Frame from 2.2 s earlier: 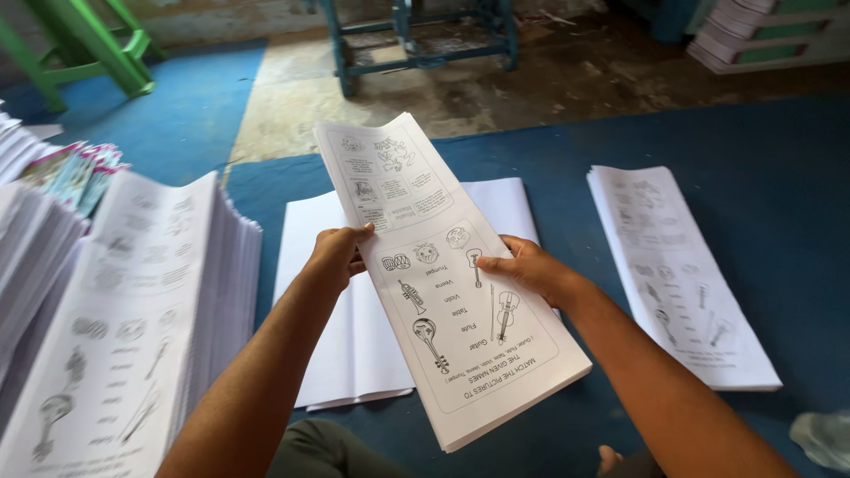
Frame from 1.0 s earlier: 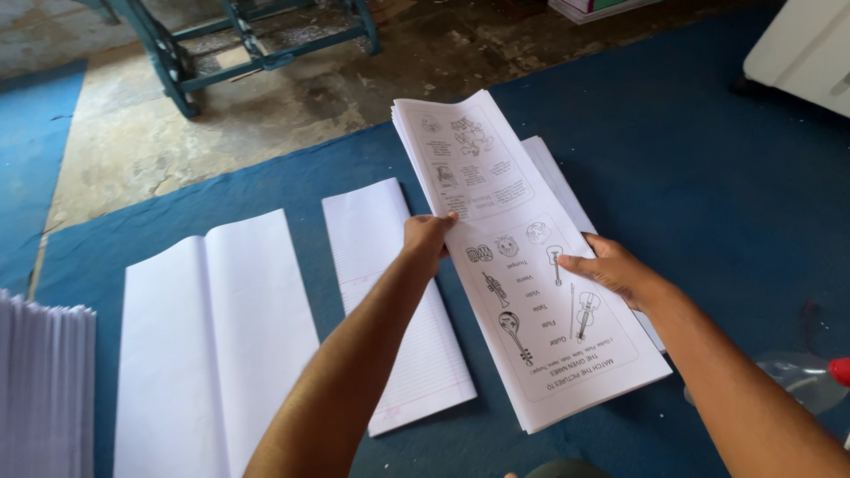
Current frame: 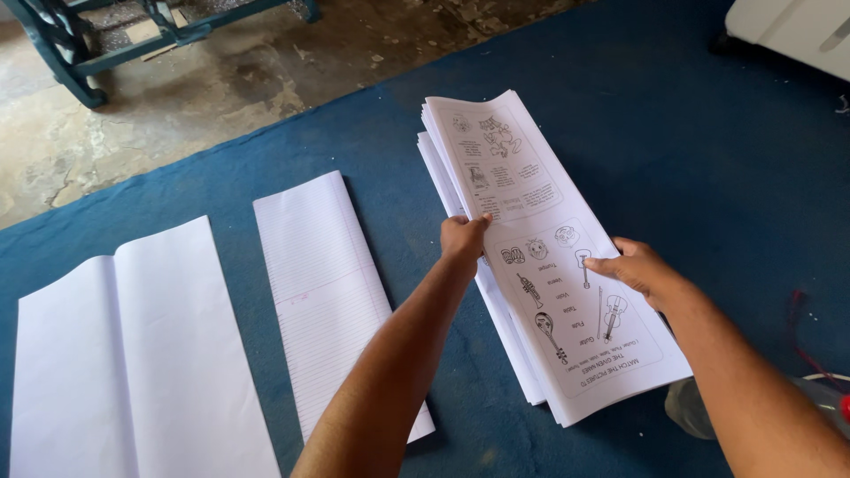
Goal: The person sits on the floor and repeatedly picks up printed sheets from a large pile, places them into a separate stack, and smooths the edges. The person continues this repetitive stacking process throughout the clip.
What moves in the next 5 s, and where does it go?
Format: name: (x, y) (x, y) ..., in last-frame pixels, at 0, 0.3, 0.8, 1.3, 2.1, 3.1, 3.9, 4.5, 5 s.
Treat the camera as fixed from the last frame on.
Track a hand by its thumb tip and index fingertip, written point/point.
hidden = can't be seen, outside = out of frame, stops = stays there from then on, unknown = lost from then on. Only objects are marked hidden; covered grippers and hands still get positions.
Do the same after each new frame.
left hand: (488, 214)/(482, 224) (482, 216)/(478, 226) (477, 225)/(474, 237) (482, 225)/(480, 232) (506, 247)/(471, 220) (518, 252)/(477, 226) (524, 252)/(484, 226) (535, 263)/(481, 202) (528, 255)/(472, 191)
right hand: (587, 265)/(592, 252) (582, 267)/(588, 255) (577, 273)/(586, 257) (581, 270)/(598, 254) (579, 266)/(602, 252) (585, 267)/(606, 260) (532, 327)/(563, 273) (530, 326)/(562, 274) (529, 338)/(564, 278)

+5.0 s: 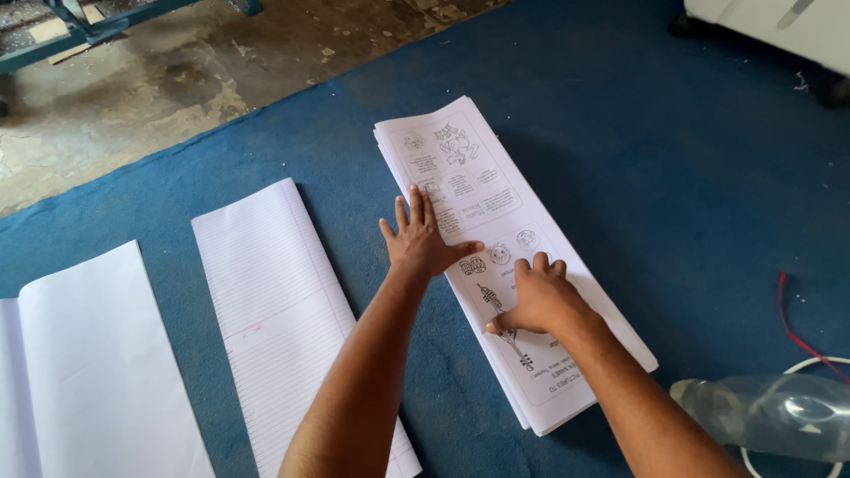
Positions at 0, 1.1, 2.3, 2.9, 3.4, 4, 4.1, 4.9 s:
left hand: (486, 252)/(425, 191) (480, 271)/(450, 241) (268, 310)/(266, 286) (100, 370)/(81, 353) outside outside outside outside
right hand: (491, 336)/(522, 273) (490, 304)/(513, 258) (400, 224)/(403, 200) (275, 272)/(276, 239) (147, 352)/(166, 316) outside/(66, 417) outside/(68, 442) outside/(86, 453)

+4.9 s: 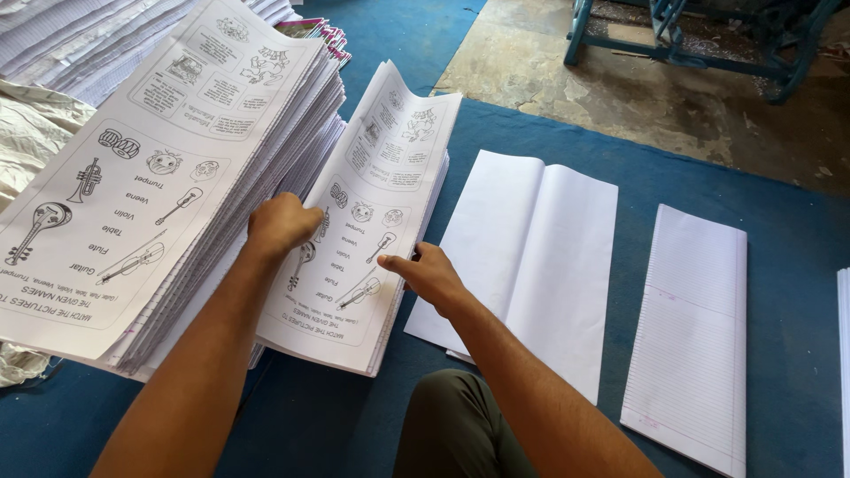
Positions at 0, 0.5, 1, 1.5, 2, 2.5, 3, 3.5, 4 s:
bundle of folded printed sheets: (367, 199) (371, 200) (393, 210) (409, 214) (437, 231) (456, 245) (493, 246) (581, 259) (685, 290)
left hand: (319, 215)/(299, 225) (329, 219)/(312, 233) (353, 242)/(354, 260) (372, 242)/(375, 260) (381, 198)/(386, 218) (379, 190)/(395, 207) (414, 182)/(423, 200) (497, 177)/(497, 201) (606, 190)/(599, 211)
right hand: (381, 259)/(396, 264) (393, 249)/(427, 244) (425, 255)/(443, 245) (448, 254)/(456, 236) (483, 269)/(487, 249) (510, 287)/(506, 262) (542, 295)/(539, 266) (617, 319)/(610, 287) (725, 368)/(717, 337)

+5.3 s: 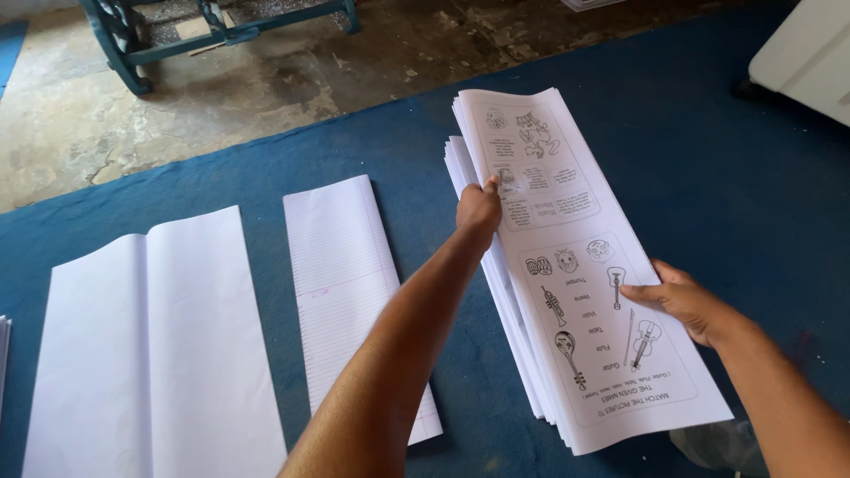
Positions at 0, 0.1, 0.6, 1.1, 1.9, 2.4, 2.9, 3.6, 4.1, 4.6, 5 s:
bundle of folded printed sheets: (560, 239) (560, 238) (551, 247) (547, 253) (548, 249) (547, 245) (535, 228) stops
left hand: (494, 176)/(488, 194) (492, 178)/(489, 195) (485, 188)/(481, 208) (481, 198)/(475, 220) (482, 221)/(480, 189) (493, 224)/(477, 196) (491, 227)/(478, 200) (494, 225)/(474, 195) (444, 253)/(416, 236) (358, 321)/(340, 304) (344, 356)/(330, 344)
right hand: (621, 290)/(623, 273) (620, 290)/(624, 274) (606, 297)/(608, 281) (605, 304)/(609, 287) (602, 300)/(602, 286) (599, 299)/(606, 277) (597, 299)/(620, 270) (591, 295)/(585, 254) (597, 270)/(591, 259) (472, 287)/(473, 264) (434, 326)/(429, 296)

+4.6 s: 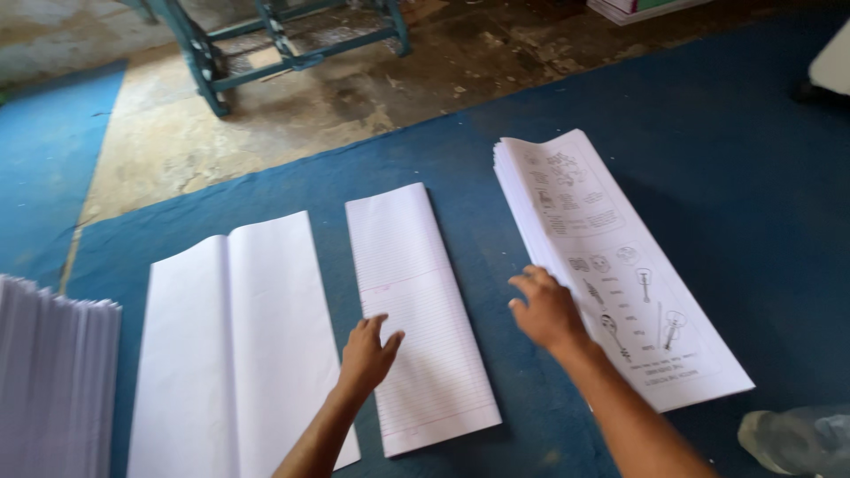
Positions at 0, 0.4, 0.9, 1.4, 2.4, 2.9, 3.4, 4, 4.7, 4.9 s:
bundle of folded printed sheets: hidden outside outside outside outside outside outside outside (37, 409) (44, 402)
left hand: (400, 333)/(383, 316) (385, 367)/(372, 355) (327, 359)/(342, 337) (241, 357)/(249, 332) (19, 437)/outside (51, 451)/(30, 471) (83, 434)/(59, 457) (97, 420)/(88, 444) (136, 416)/(160, 418) (145, 414)/(171, 417)
right hand: (514, 303)/(515, 280) (475, 341)/(470, 311) (477, 351)/(468, 315) (496, 320)/(487, 290) (366, 314)/(364, 286) (246, 362)/(258, 328) (187, 417)/(218, 396) (195, 417)/(235, 379) (226, 381)/(256, 348) (237, 369)/(255, 336)

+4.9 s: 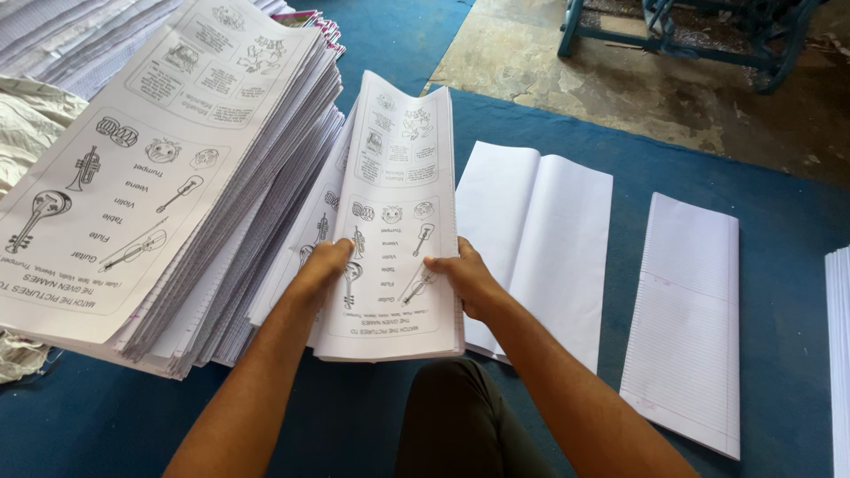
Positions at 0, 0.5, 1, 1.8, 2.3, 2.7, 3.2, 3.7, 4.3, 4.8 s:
bundle of folded printed sheets: (394, 200) (428, 206) (459, 221) (548, 226) (672, 257) (761, 312) (819, 372) (815, 395) (800, 400) (803, 401)
left hand: (349, 243)/(352, 257) (377, 216)/(385, 231) (390, 207)/(392, 216) (472, 195)/(467, 207) (591, 212)/(582, 222) (691, 255)/(674, 265) (763, 311)/(735, 311) (759, 334)/(732, 334) (753, 344)/(723, 341) (761, 364)/(760, 317)
right hand: (429, 260)/(443, 245) (472, 260)/(480, 238) (509, 272)/(508, 247) (585, 298)/(581, 263) (709, 350)/(712, 315) (809, 423)/(818, 390) outside outside outside outside

